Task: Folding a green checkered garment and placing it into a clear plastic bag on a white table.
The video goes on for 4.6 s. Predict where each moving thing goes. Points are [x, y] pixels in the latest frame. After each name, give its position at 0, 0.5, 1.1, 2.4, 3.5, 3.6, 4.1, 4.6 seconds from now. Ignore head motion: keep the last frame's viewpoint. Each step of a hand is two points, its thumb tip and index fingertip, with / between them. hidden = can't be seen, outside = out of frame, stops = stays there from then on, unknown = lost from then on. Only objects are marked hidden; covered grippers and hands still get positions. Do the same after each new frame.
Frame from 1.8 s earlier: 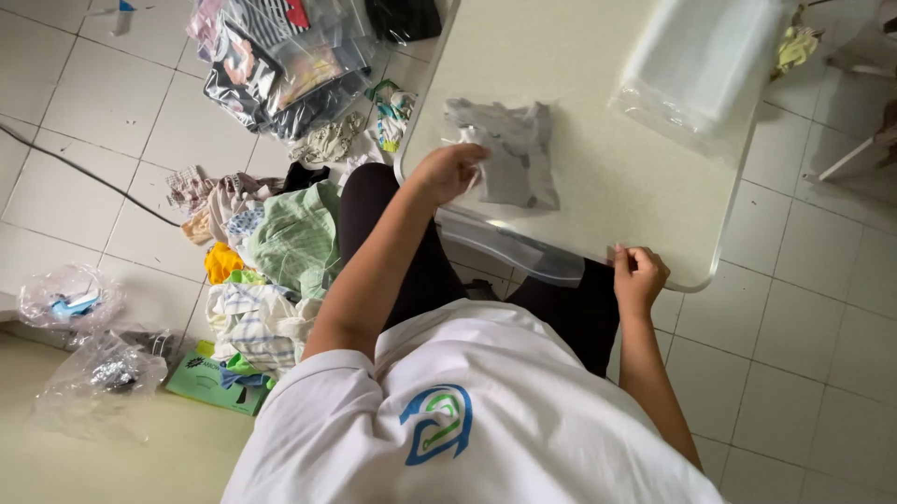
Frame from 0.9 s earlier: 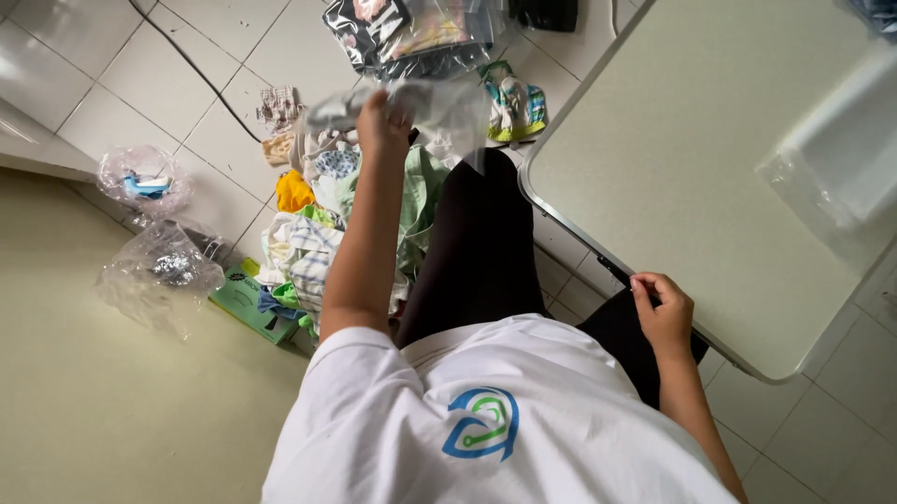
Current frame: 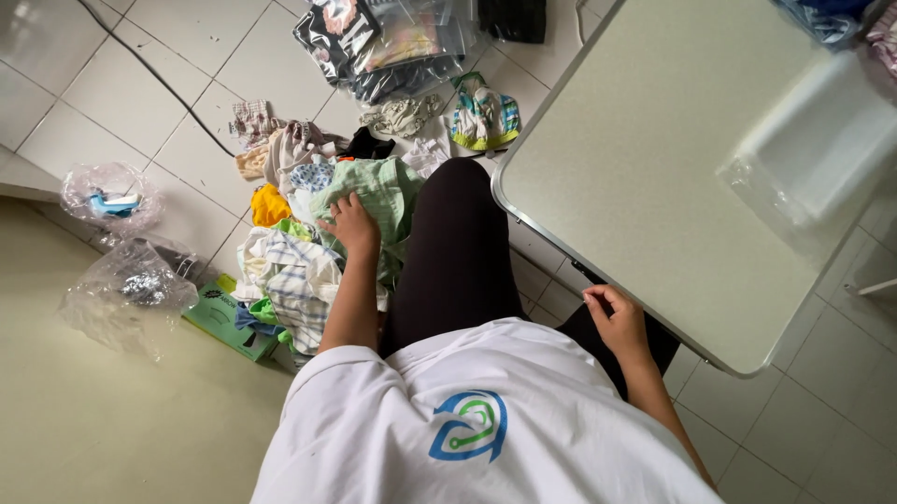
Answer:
green checkered skirt: [373, 203] [369, 219] [354, 210] [590, 234] [774, 409] [776, 405] [805, 367] outside
left hand: [363, 217]/[353, 196] [338, 206]/[334, 196] [305, 195]/[301, 189] [522, 204]/[571, 191] [657, 365]/[661, 340] [669, 330]/[676, 311] [828, 233]/[845, 249] unknown
right hand: [587, 295]/[584, 292] [594, 299]/[592, 296] [595, 302]/[592, 301] [669, 289]/[710, 254] outside outside outside outside

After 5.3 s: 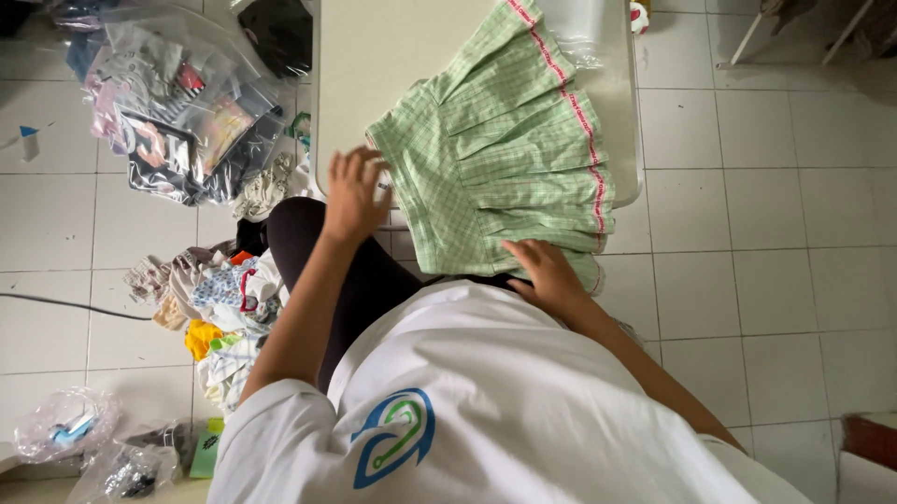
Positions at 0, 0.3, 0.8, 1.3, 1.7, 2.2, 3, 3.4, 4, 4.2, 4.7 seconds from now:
green checkered skirt: [498, 161] [498, 161] [488, 163] [486, 139] [478, 143] [478, 143] [476, 163] [478, 175] [474, 163] stops
left hand: [388, 190]/[393, 172] [450, 258]/[467, 237] [400, 258]/[422, 242] [383, 169]/[359, 158] [382, 160]/[364, 160] [406, 166]/[384, 139] [455, 175]/[458, 152] [424, 157]/[421, 117] [391, 144]/[410, 111] [382, 151]/[400, 114] [481, 165]/[469, 118]
right hand: [511, 282]/[503, 243] [562, 285]/[561, 252] [608, 301]/[601, 289] [573, 76]/[579, 86] [562, 104]/[573, 105] [542, 100]/[549, 65] [523, 119]/[506, 114] [538, 183]/[512, 165] [542, 182]/[514, 168] [531, 203]/[510, 177] [527, 206]/[509, 184]

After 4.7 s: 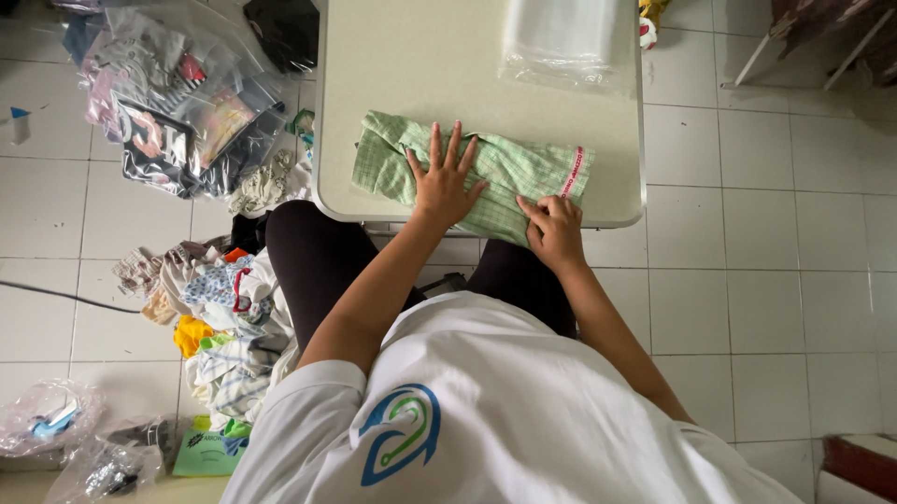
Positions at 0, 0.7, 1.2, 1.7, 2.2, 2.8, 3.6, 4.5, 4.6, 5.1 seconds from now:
green checkered skirt: [476, 178] [475, 184] [483, 176] [442, 166] [435, 161] [416, 134] [406, 128] [419, 137] [433, 140] [449, 138]
left hand: [490, 180]/[480, 133] [473, 186]/[473, 148] [510, 205]/[517, 175] [460, 169]/[455, 139] [383, 151]/[379, 134] [343, 131]/[354, 137] [436, 157]/[423, 121] [450, 156]/[438, 137] [446, 158]/[436, 142] [347, 92]/[396, 91]
right hand: [533, 223]/[517, 200] [548, 203]/[563, 200] [484, 145]/[494, 136] [471, 149]/[475, 121] [469, 202]/[480, 149] [445, 172]/[466, 130] [412, 143]/[418, 115] [449, 160]/[473, 163] [455, 158]/[491, 148] [494, 190]/[468, 186]

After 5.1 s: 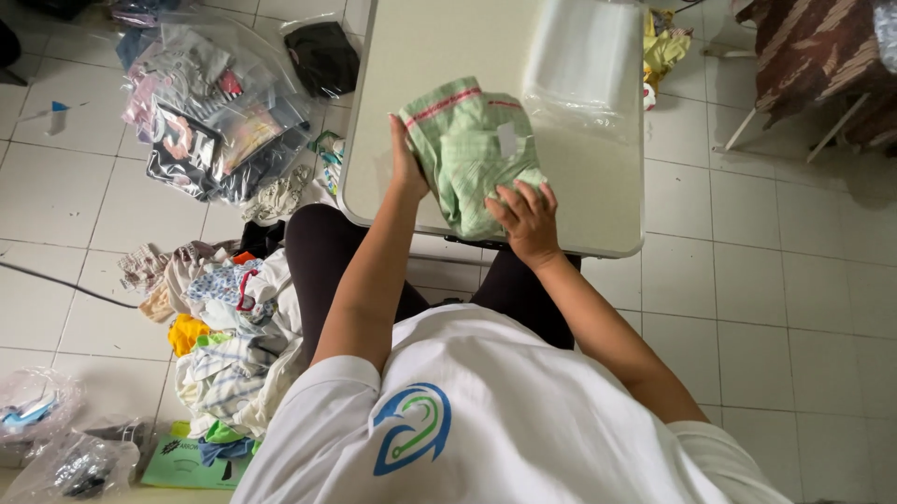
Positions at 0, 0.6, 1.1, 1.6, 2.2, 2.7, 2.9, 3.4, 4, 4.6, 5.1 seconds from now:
green checkered skirt: [474, 154] [471, 172] [488, 184] [504, 224] [546, 176] [512, 213] [506, 213] [514, 214] [538, 219] [494, 224] [596, 155]
left hand: [390, 102]/[429, 110] [439, 193]/[422, 171] [468, 211]/[453, 179] [378, 140]/[421, 140] [419, 141]/[424, 132] [441, 195]/[418, 163] [446, 192]/[421, 147] [445, 210]/[436, 189] [422, 219]/[405, 201] [413, 199]/[382, 182] [434, 129]/[436, 111]
right hand: [510, 206]/[486, 199] [514, 218]/[525, 190] [483, 251]/[493, 214] [551, 256]/[550, 242] [598, 227]/[594, 200] [552, 240]/[577, 205] [550, 221]/[583, 171] [587, 252]/[600, 245] [662, 164]/[660, 160] [550, 177]/[577, 176] [713, 169]/[740, 181]

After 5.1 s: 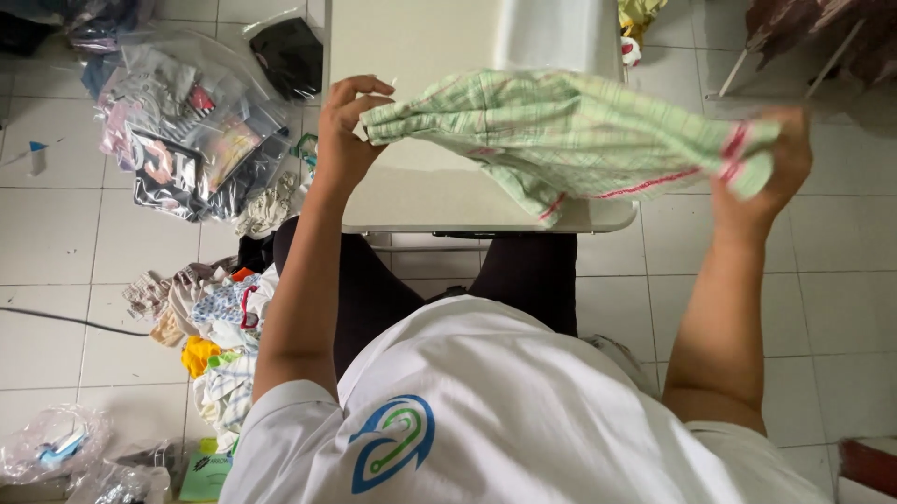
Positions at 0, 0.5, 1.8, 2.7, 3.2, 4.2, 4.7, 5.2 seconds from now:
green checkered skirt: [568, 133] [531, 213] [496, 182] [507, 176] [492, 174] [453, 184] [465, 168] [469, 169]
left hand: [399, 126]/[397, 109] [402, 203]/[403, 180] [403, 207]/[391, 182] [403, 178]/[389, 173] [387, 203]/[366, 210] [405, 221]/[369, 228] [499, 201]/[439, 159] [496, 185]/[493, 174]
right hand: [693, 132]/[722, 143] [637, 226]/[647, 233] [574, 130]/[588, 122] [470, 159]/[480, 129] [462, 198]/[467, 158] [466, 204]/[459, 180] [463, 238]/[456, 220] [469, 237]/[482, 244]

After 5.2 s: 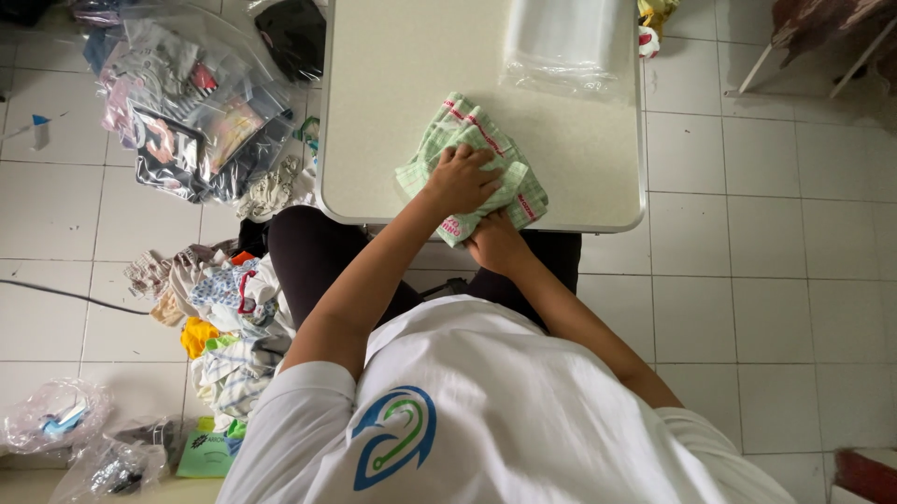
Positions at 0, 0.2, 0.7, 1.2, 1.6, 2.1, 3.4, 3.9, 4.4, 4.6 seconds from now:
green checkered skirt: [471, 168] [470, 170] [469, 168] [477, 201] [473, 201] [474, 207] [482, 166] stops
left hand: [499, 186]/[496, 174] [493, 182]/[498, 162] [466, 176]/[465, 145] [483, 219]/[479, 160] [475, 210]/[483, 166] [477, 185]/[476, 156] [467, 190]/[476, 158] [469, 192]/[472, 161] [515, 202]/[515, 178] [508, 202]/[511, 177]
right hand: [468, 239]/[481, 246] [474, 235]/[475, 236] [475, 202]/[492, 171] [504, 154]/[521, 118] [502, 163]/[488, 143] [506, 175]/[506, 175] [470, 182]/[474, 157] [492, 183]/[502, 154] [514, 197]/[522, 165] [515, 196]/[524, 169]

